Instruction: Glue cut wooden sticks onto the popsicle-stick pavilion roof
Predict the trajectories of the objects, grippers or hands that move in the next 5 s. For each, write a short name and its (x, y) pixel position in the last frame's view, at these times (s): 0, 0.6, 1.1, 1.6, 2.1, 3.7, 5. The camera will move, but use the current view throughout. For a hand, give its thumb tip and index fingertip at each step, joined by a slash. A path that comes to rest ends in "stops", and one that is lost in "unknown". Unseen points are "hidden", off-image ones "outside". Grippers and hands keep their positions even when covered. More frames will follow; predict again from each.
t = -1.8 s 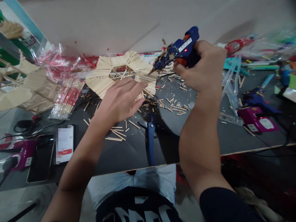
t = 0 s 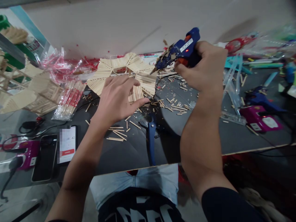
blue hot glue gun with orange trigger: (181, 51) (179, 52) (179, 53) (183, 51) (186, 76) (175, 101) (175, 101)
left hand: (150, 99)/(139, 89) (150, 100)/(141, 92) (148, 101)/(141, 93) (134, 98)/(134, 89) (131, 101)/(130, 89) (93, 108)/(87, 112) (104, 101)/(102, 99)
right hand: (176, 68)/(184, 60) (175, 69)/(184, 61) (176, 70)/(183, 62) (179, 68)/(183, 59) (180, 87)/(188, 87) (131, 120)/(133, 121) (138, 122)/(138, 121)

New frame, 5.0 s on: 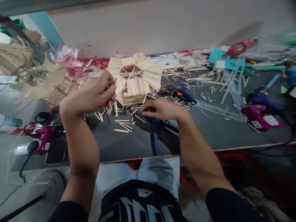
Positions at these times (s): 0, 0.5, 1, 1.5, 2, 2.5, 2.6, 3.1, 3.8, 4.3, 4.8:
short wooden stick: (115, 104) (121, 97) (81, 65) (111, 85) (166, 114) (162, 90) (158, 91) (154, 90) (151, 91) stops
left hand: (116, 90)/(114, 89) (127, 96)/(123, 95) (88, 64)/(82, 69) (108, 84)/(108, 85) (160, 114)/(160, 121) (167, 90)/(164, 98) (160, 90)/(165, 97) (154, 95)/(160, 97) (150, 94)/(157, 94) (151, 95)/(154, 97) (151, 95)/(156, 95)
right hand: (143, 114)/(143, 115) (116, 122)/(113, 114) (103, 117)/(100, 114) (138, 119)/(138, 117) (168, 84)/(169, 88) (157, 85)/(157, 86) (152, 84)/(153, 84) (150, 82)/(151, 82) (150, 85)/(150, 85) (150, 85)/(150, 86) (151, 83)/(150, 85)

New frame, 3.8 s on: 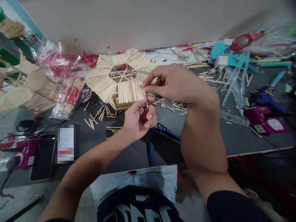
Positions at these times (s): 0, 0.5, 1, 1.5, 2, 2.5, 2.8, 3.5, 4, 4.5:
short wooden stick: (146, 98) (146, 98) (146, 97) (146, 97) (145, 97) (145, 96) (145, 97) (144, 126) (131, 120) (129, 118)
left hand: (145, 101)/(152, 103) (146, 102)/(149, 106) (146, 101)/(151, 104) (146, 101)/(150, 105) (147, 101)/(150, 105) (145, 102)/(149, 105) (145, 102)/(147, 107) (138, 128)/(136, 135) (128, 123)/(128, 124) (128, 122)/(129, 124)
right hand: (145, 90)/(145, 91) (145, 91)/(145, 91) (146, 89)/(145, 90) (146, 89)/(144, 91) (146, 89)/(144, 91) (145, 90)/(144, 91) (144, 89)/(144, 90) (147, 126)/(146, 120) (129, 122)/(131, 121) (128, 122)/(130, 121)

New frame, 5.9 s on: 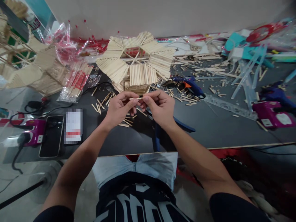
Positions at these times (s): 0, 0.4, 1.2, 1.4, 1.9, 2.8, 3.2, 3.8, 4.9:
blue pipe cutter: (156, 128) (156, 128) (156, 128) (156, 128) (160, 119) (153, 111) (147, 110) stops
left hand: (140, 100)/(136, 99) (133, 93)/(132, 97) (137, 105)/(139, 110) (136, 105)/(138, 110) (134, 101)/(136, 108) (132, 105)/(134, 111) (132, 107)/(135, 111) stops
right hand: (144, 97)/(144, 99) (144, 98)/(144, 100) (144, 100)/(146, 100) (148, 101)/(150, 94) (158, 132)/(170, 113) (154, 122)/(153, 118) (149, 123)/(147, 117) (148, 124)/(147, 118) (146, 125)/(146, 125)

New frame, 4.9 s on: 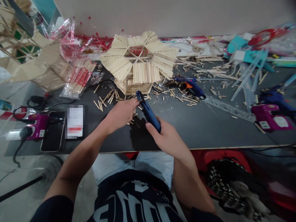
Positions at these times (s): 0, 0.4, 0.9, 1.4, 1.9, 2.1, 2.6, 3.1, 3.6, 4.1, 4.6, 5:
blue pipe cutter: (147, 109) (146, 107) (146, 107) (144, 107) (145, 108) (145, 109) (156, 113) (154, 117) (155, 112) stops
short wooden stick: hidden hidden hidden hidden hidden hidden (139, 98) (143, 105) (146, 108) hidden hidden hidden
left hand: (136, 104)/(137, 107) (134, 105)/(137, 109) (134, 105)/(136, 110) (133, 105)/(135, 109) (134, 107)/(137, 110) (133, 101)/(135, 106) (139, 103)/(142, 95) (143, 109)/(148, 102) (145, 113)/(149, 105) (148, 112)/(154, 100) (149, 77)/(151, 60) (149, 65)/(150, 51)
right hand: (147, 122)/(147, 123) (149, 119)/(149, 129) (150, 118)/(148, 128) (148, 118)/(148, 127) (152, 120)/(152, 128) (153, 121)/(154, 128) (157, 123)/(168, 120) (155, 120)/(165, 111) (146, 108)/(143, 112) (150, 103)/(150, 107) (200, 61)/(198, 66) (192, 75)/(195, 85)

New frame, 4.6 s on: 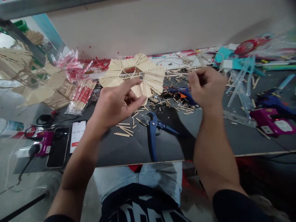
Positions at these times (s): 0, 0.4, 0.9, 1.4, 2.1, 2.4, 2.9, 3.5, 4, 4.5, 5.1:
blue hot glue gun with orange trigger: (182, 94) (180, 93) (189, 83) (202, 69) (187, 76) (188, 75) (189, 75) (189, 74) (189, 73) (190, 73) (199, 71)
left hand: (142, 98)/(142, 84) (142, 87)/(141, 76) (139, 86)/(135, 75) (128, 84)/(126, 71) (144, 93)/(144, 85) (147, 94)/(147, 87) (149, 95)/(147, 87) (148, 95)/(147, 88) (147, 95)/(148, 87) (148, 96)/(148, 87) (155, 95)/(154, 87)
right hand: (189, 77)/(188, 81) (186, 87)/(190, 96) unknown

